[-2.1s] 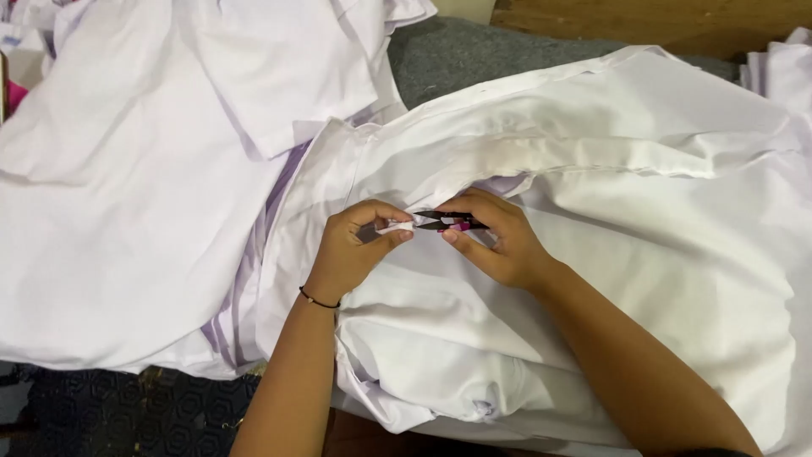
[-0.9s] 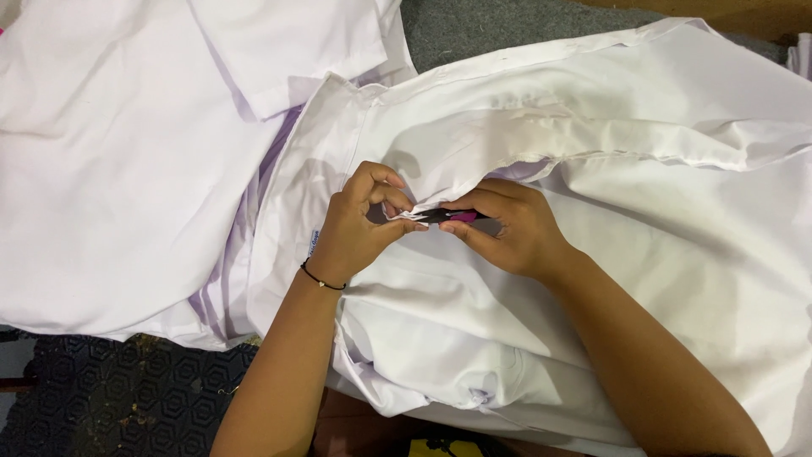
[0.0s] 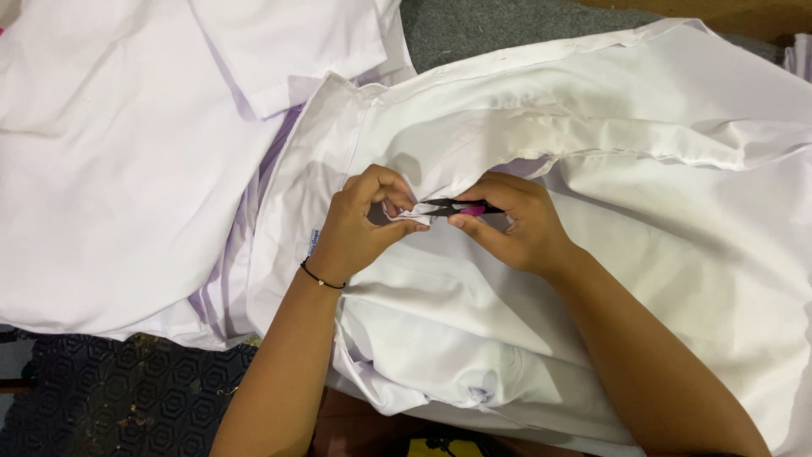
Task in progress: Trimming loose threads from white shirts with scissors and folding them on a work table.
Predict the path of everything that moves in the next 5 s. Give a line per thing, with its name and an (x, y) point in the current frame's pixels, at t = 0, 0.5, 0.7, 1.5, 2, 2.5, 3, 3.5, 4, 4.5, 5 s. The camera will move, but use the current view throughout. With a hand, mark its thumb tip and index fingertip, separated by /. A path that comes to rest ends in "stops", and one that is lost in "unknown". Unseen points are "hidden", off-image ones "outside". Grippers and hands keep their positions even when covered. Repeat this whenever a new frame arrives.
black and pink thread snips: (462, 207) (464, 221) (462, 227) (689, 267) (764, 393) (753, 294) (765, 360) (768, 358) outside outside outside
white shirt with blue collar label: (558, 235) (566, 239) (571, 244) (594, 286) (591, 297) (585, 287) (588, 295) (599, 306) (587, 291) (591, 307) (592, 313)
left hand: (424, 228)/(404, 194) (434, 233)/(420, 201) (430, 230)/(425, 218) (399, 285)/(407, 257) (421, 297)/(416, 294) (425, 242)/(424, 233) (526, 346)/(524, 312) (570, 372)/(560, 364) outside (483, 303)/(484, 294) (437, 233)/(436, 228)
right hand: (454, 214)/(451, 202) (454, 228)/(445, 209) (451, 234)/(444, 217) (644, 265)/(667, 280) (727, 392)/(729, 390) (740, 317)/(750, 308) (723, 348)/(744, 358) (717, 347)/(741, 362) (789, 370)/outside outside outside

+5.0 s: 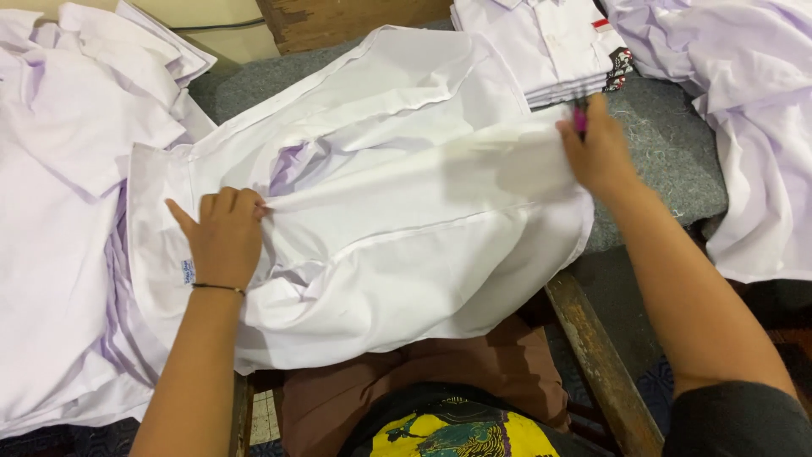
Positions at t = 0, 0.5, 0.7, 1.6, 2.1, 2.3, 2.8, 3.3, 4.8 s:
black and pink thread snips: (581, 117) (579, 194) (590, 188) (501, 210) (509, 195) (511, 194) (511, 194) (511, 193) (552, 180)
white shirt with blue collar label: (374, 209) (366, 207) (369, 206) (362, 200) (360, 197) stops
left hand: (257, 213)/(253, 209) (345, 291)/(340, 274) (339, 293)/(332, 283) (430, 286)/(437, 274) (455, 275)/(450, 275) (467, 303)/(465, 307) (452, 279)/(452, 268) (481, 315)/(467, 318) (405, 261)/(401, 256)
right hand: (562, 127)/(583, 120) (565, 199)/(585, 203) (576, 192)/(593, 195) (487, 214)/(497, 209) (483, 206)/(499, 209) (485, 205)/(500, 207) (484, 205)/(501, 207) (485, 204)/(502, 206) (534, 189)/(543, 191)

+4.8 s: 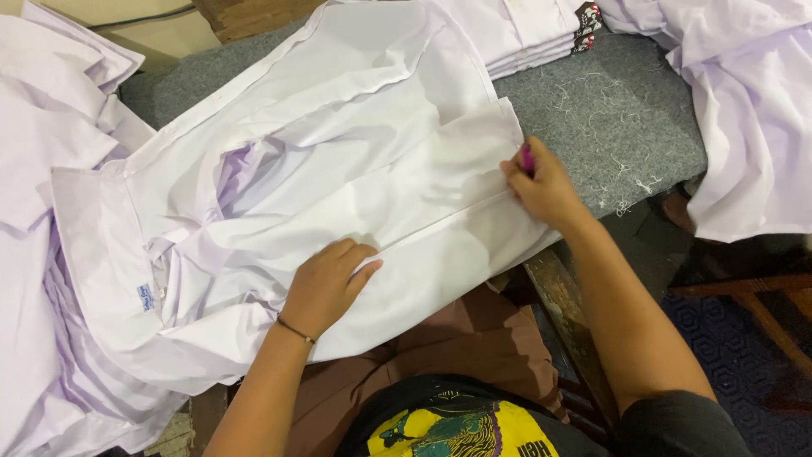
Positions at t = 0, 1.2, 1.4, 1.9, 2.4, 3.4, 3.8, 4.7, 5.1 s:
black and pink thread snips: (527, 157) (588, 121) (511, 169) (407, 230) (400, 238) (359, 248) (349, 255) (252, 311) (272, 298)
white shirt with blue collar label: (317, 197) (348, 200) (343, 200) (339, 199) (335, 197) (328, 201) (329, 198) (315, 205) (324, 201)
left hand: (377, 264)/(373, 257) (271, 315)/(284, 284) (325, 316)/(329, 294) (355, 301)/(355, 304) (291, 311)/(293, 299) (224, 335)/(231, 325) (196, 366)/(199, 338) (221, 331)/(213, 309) (207, 330)/(209, 320)
right hand: (508, 169)/(518, 171) (581, 132)/(600, 129) (494, 181)/(494, 169) (387, 249)/(404, 241) (382, 249)/(388, 241) (342, 268)/(343, 249) (344, 265)/(346, 254) (256, 339)/(257, 314) (278, 323)/(276, 295)

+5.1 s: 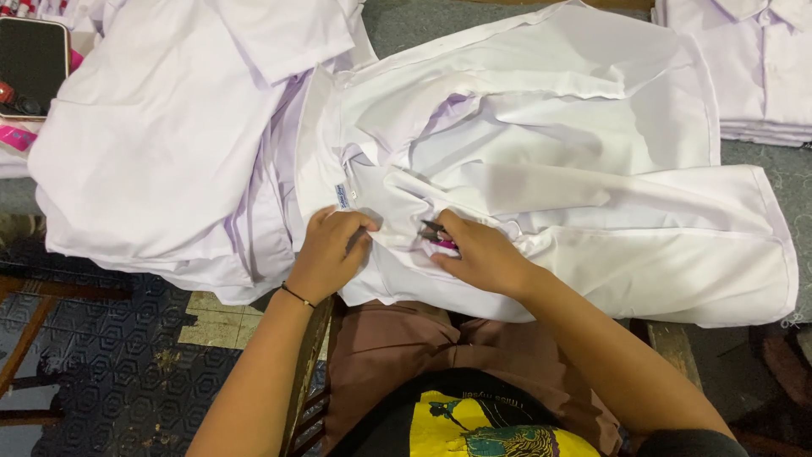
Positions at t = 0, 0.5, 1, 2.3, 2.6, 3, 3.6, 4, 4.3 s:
black and pink thread snips: (440, 237) (444, 222) (459, 210) (489, 227) (490, 232) (487, 233) (467, 236) stops
left hand: (368, 237)/(373, 230) (360, 235)/(365, 236) (360, 248)/(359, 243) (439, 245)/(431, 234) (432, 250)/(431, 241) (430, 243)/(433, 238) (433, 252)/(428, 250) stops
right hand: (436, 260)/(444, 237) (462, 238)/(457, 229) (446, 231)/(454, 220) (456, 246)/(483, 233) (449, 251)/(480, 241) (461, 234)/(473, 236) (461, 240)/(466, 240) (462, 251)/(463, 250) (462, 252)/(463, 252)

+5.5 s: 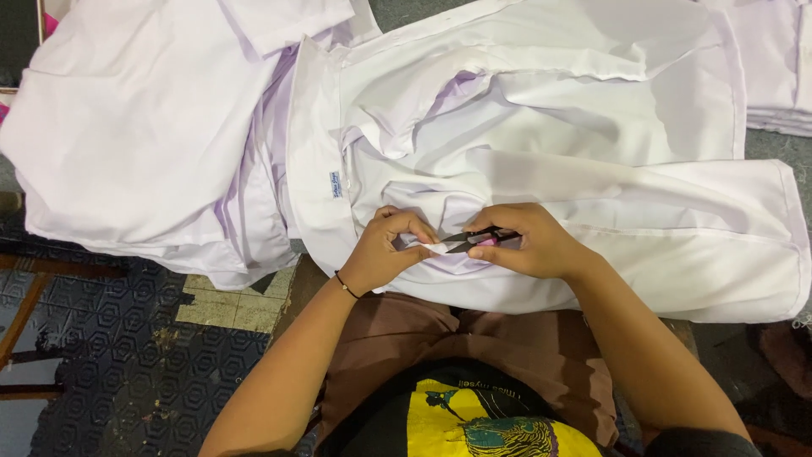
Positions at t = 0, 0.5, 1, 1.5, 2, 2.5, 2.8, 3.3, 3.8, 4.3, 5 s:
black and pink thread snips: (480, 239) (476, 239) (470, 233) (471, 234) (480, 225) (513, 233) (540, 226) (546, 192) (577, 213) (644, 193) (599, 28)
white shirt with blue collar label: (539, 160) (540, 160) (538, 160) (538, 160) (539, 160) (545, 161) (549, 160) (551, 158) (555, 163) (572, 165) (549, 157)
left hand: (436, 251)/(429, 244) (435, 248)/(427, 244) (435, 249)/(428, 245) (437, 249)/(427, 246) (437, 249)/(429, 242) (412, 206)/(419, 205) (402, 198)/(405, 198) (393, 167)/(390, 165) (474, 233)/(487, 217) (488, 209)/(498, 203) (540, 77)/(539, 71)
right hand: (468, 247)/(470, 238) (467, 247)/(465, 240) (463, 243)/(467, 242) (464, 245)/(467, 245) (467, 232)/(468, 232) (498, 246)/(500, 227) (520, 231)/(525, 230) (536, 195)/(531, 185) (559, 209)/(555, 212) (617, 190)/(612, 204) (558, 59)/(577, 58)

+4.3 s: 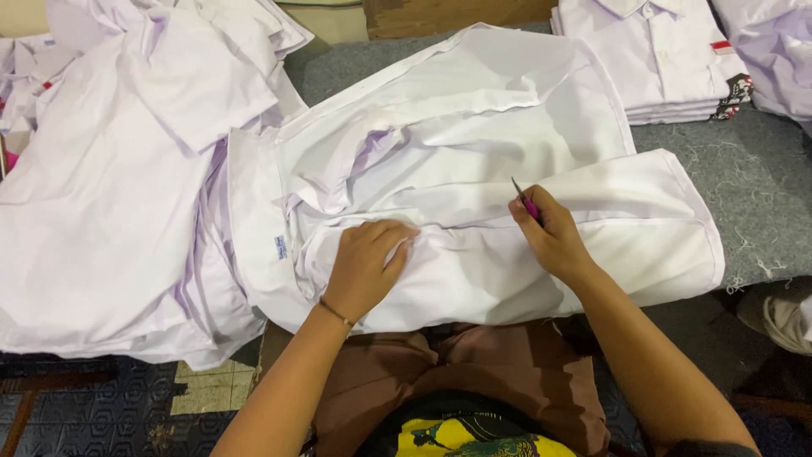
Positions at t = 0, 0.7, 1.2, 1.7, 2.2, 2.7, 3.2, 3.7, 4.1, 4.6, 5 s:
black and pink thread snips: (528, 203) (470, 75) (449, 15) (364, 15) (365, 37) (377, 39) (377, 39) hidden hidden hidden hidden
white shirt with blue collar label: (469, 190) (463, 186) (459, 183) (454, 168) (449, 166) (460, 170) (451, 171) (460, 128) (458, 143) (452, 153) (415, 162)
left hand: (407, 243)/(417, 236) (441, 120)/(440, 116) (434, 128)/(436, 118) (433, 129)/(435, 121) (434, 127)/(437, 117) (298, 167)/(262, 147) (248, 163)/(243, 175) (240, 86)/(208, 45) (277, 212)/(278, 183) (252, 219)/(267, 207) (172, 255)/(192, 259)
right hand: (517, 203)/(518, 216) (450, 104)/(466, 100) (427, 56)/(447, 44) (376, 32)/(376, 25) (383, 58)/(385, 46) (598, 88)/(620, 83) (611, 78)/(621, 79) (630, 4)/outside (496, 258)/(495, 218) (510, 297)/(494, 287) (620, 302)/(610, 300)

